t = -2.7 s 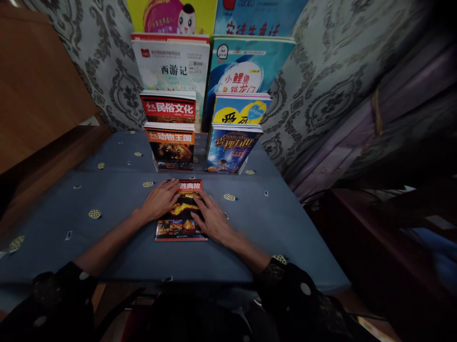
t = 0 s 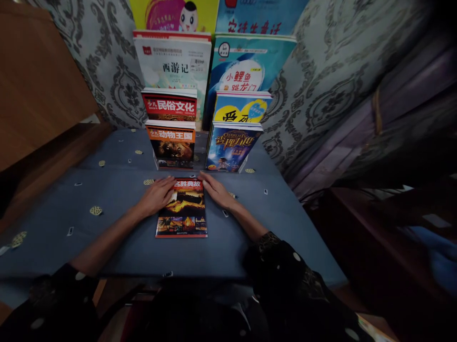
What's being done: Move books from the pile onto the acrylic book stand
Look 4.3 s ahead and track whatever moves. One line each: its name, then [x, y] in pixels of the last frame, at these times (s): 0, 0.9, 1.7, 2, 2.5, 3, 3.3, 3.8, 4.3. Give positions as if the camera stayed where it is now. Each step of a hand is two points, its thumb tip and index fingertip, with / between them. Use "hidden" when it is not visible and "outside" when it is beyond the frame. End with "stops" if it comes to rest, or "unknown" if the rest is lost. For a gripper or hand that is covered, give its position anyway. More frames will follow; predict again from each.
left hand: [173, 190]/[178, 182] [195, 206]/[205, 199] [190, 222]/[202, 215] [171, 183]/[176, 176] [170, 181]/[176, 178] [172, 185]/[177, 182] [172, 186]/[178, 181] [171, 188]/[173, 179] [171, 188]/[170, 184]
right hand: [202, 181]/[197, 171] [201, 182]/[195, 175] [199, 188]/[193, 180] [192, 189]/[188, 182] [167, 208]/[162, 198] [151, 254]/[147, 231] [166, 262]/[161, 233] [195, 251]/[190, 226] [199, 236]/[189, 226]

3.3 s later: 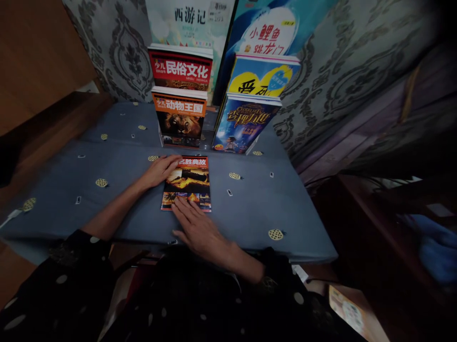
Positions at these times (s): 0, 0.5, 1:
right hand: [172, 232]/[167, 206] [199, 224]/[195, 202] [204, 211]/[194, 202]

